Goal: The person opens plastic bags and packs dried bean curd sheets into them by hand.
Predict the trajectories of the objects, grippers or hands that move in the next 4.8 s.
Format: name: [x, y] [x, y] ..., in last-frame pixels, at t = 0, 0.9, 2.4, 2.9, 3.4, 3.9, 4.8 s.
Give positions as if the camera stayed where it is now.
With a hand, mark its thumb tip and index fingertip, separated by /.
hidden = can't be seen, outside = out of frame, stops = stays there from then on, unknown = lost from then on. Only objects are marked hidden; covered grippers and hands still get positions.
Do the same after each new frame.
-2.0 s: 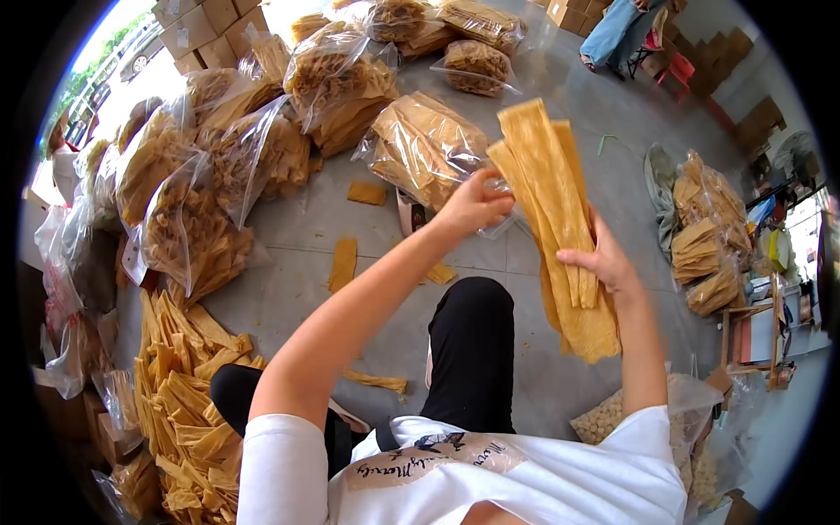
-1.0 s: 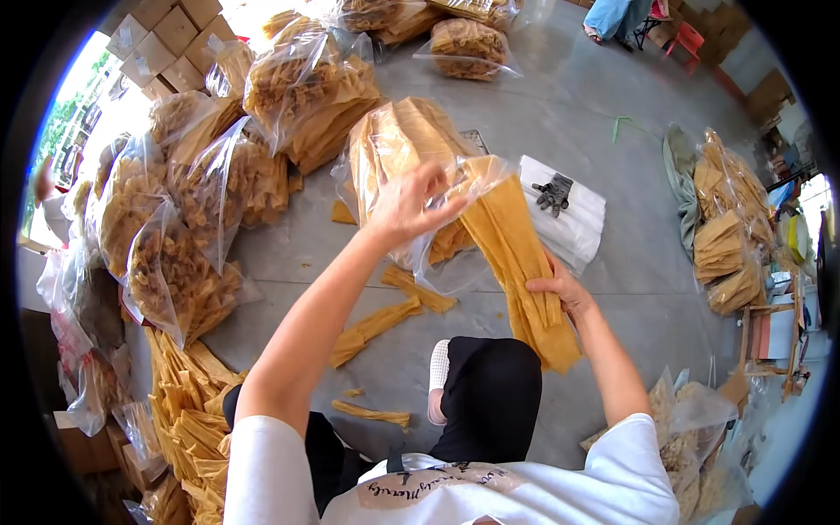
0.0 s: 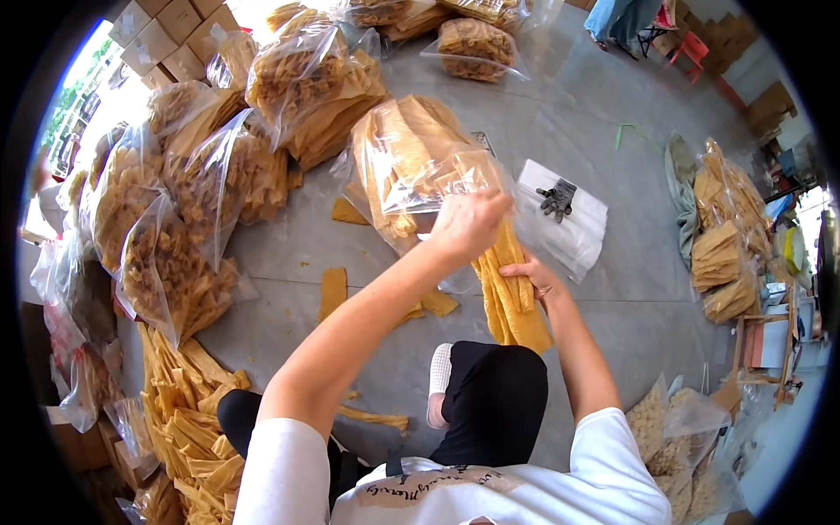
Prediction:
clear zip bag of bean curd sheets: [423, 171] [421, 186] [393, 195] [383, 198] [430, 177] [432, 172] [436, 172]
bundle of long bean curd sheets: [504, 262] [486, 217] hidden hidden hidden hidden hidden
left hand: [498, 207]/[501, 202] [502, 246]/[504, 242] [454, 260]/[453, 253] [469, 267]/[474, 246] [396, 331]/[397, 323] [206, 444]/[200, 434] [229, 441]/[219, 426]
right hand: [504, 268]/[495, 240] [503, 258]/[495, 246] [489, 191]/[482, 186] [514, 141]/[498, 143] [512, 152]/[503, 150] [524, 189]/[527, 171] [254, 423]/[215, 403]

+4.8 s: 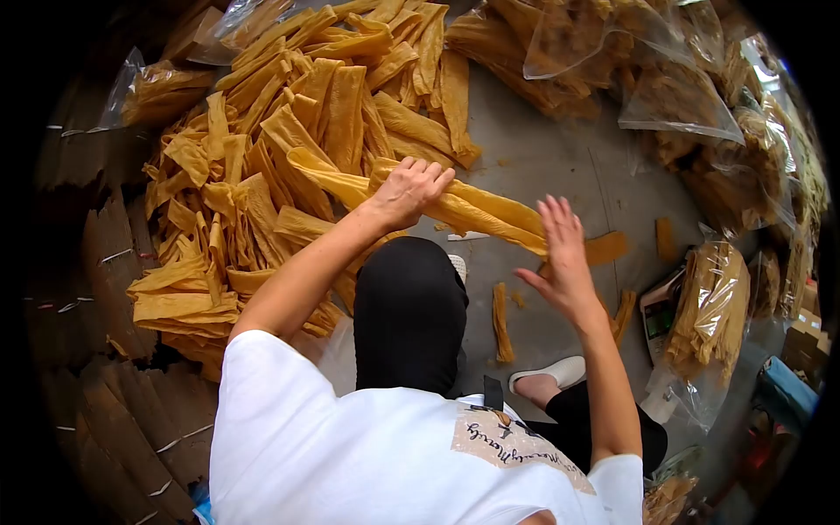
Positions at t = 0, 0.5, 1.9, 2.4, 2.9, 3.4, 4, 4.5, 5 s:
clear zip bag of bean curd sheets: [709, 315] [709, 315] [709, 315] [709, 315] [709, 315] [714, 321] [719, 331] [713, 327] [714, 325]
folded yellow bean curd sheet: [466, 203] [527, 254] [628, 448] [653, 497] [659, 424] [680, 415] [698, 380] hidden hidden
forked yellow bean curd sheet: [348, 186] [530, 133] [650, 421] [612, 300] [524, 312] [540, 297] stops
left hand: [418, 192]/[441, 173] [512, 218]/[552, 234] [626, 433]/[642, 404] [568, 358]/[584, 350] [568, 332]/[564, 304] [697, 399]/[701, 390] [701, 406]/[700, 400] [692, 405]/[695, 404] [679, 416]/[688, 412]
right hand: [531, 266]/[548, 206] [529, 298]/[555, 250] [603, 482]/[624, 460] [664, 500]/[665, 491] [665, 419]/[686, 413] [682, 417]/[699, 409] [691, 392]/[709, 381] [714, 355]/[710, 350] [691, 391]/[701, 378]

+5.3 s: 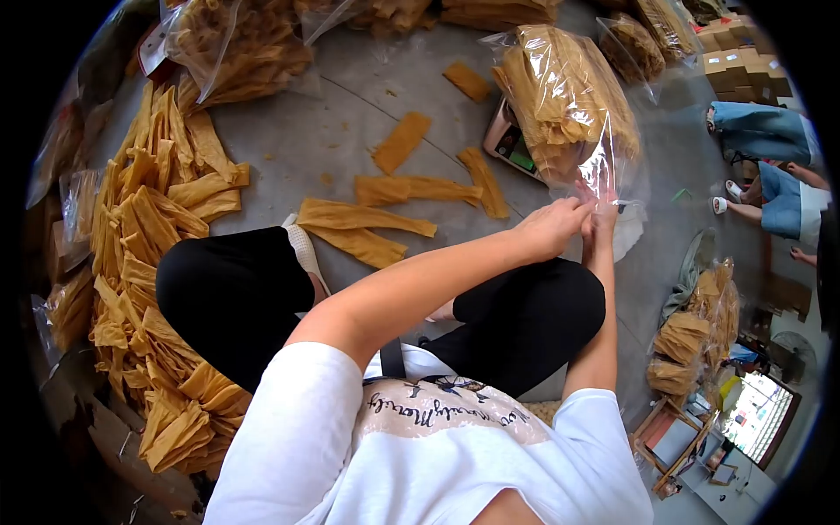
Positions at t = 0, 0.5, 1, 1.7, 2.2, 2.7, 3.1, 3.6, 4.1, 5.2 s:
clear zip bag of bean curd sheets: [567, 108] [570, 112] [573, 117] [599, 125] [508, 280] [431, 258] [417, 267] [416, 302] [421, 288] [406, 304]
left hand: [568, 231]/[587, 210] [397, 274]/[400, 264] [376, 253]/[369, 237] [341, 197]/[300, 161] [418, 258]/[398, 209] [327, 322]/[310, 261] [284, 270]/[298, 287] [272, 249]/[283, 266] [283, 267]/[271, 231] [370, 422]/[356, 424]
right hand: [600, 181]/[601, 165] [597, 189]/[599, 182] [582, 233]/[590, 221] [680, 117]/[664, 119] [747, 280]/[704, 311] [326, 372]/[317, 351] [532, 286]/[556, 258] [567, 317]/[550, 310] [417, 435]/[418, 399] [404, 433]/[399, 429]

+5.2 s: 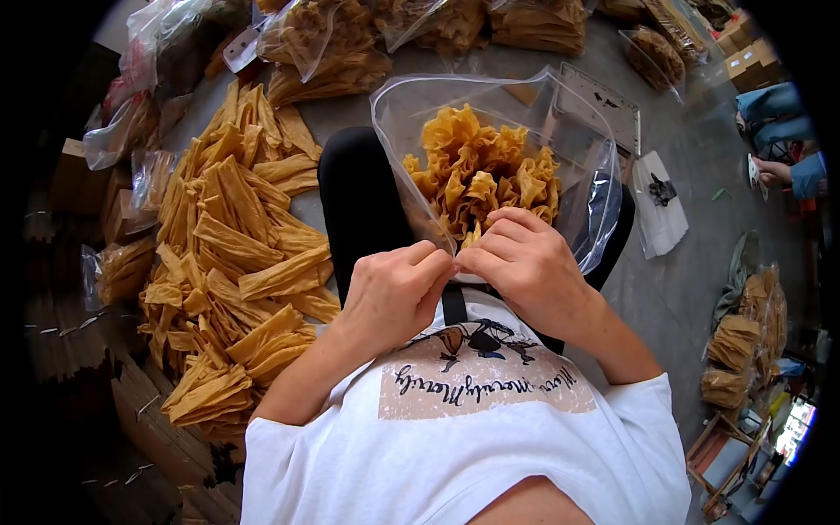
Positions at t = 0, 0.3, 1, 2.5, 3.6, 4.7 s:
clear zip bag of bean curd sheets: [486, 177] [483, 178] [495, 166] [493, 198] [511, 198] [498, 198]
left hand: [449, 273]/[436, 273] [421, 289]/[410, 298] [416, 291]/[409, 300] [443, 286]/[417, 281] [480, 252]/[461, 260] [481, 263]/[458, 269]
right hand: [483, 272]/[480, 261] [481, 267]/[465, 244] [448, 264]/[441, 260] [489, 187]/[477, 176] [532, 125]/[530, 125] [533, 150]/[527, 153]

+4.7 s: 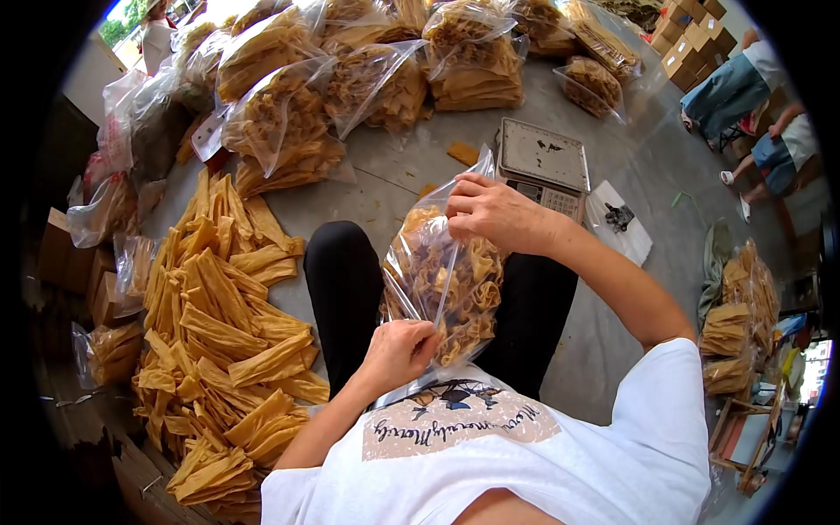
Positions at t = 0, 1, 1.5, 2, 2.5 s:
clear zip bag of bean curd sheets: [444, 278] [441, 275] [437, 279] [438, 289] [404, 282]
left hand: [439, 338]/[419, 346] [435, 339]/[418, 345] [425, 311]/[422, 308] [376, 319]/[377, 311] [347, 278]/[400, 269]
right hand: [470, 228]/[464, 232] [485, 152]/[484, 152] [466, 194]/[462, 192] [490, 184]/[481, 197] [394, 143]/[384, 172]

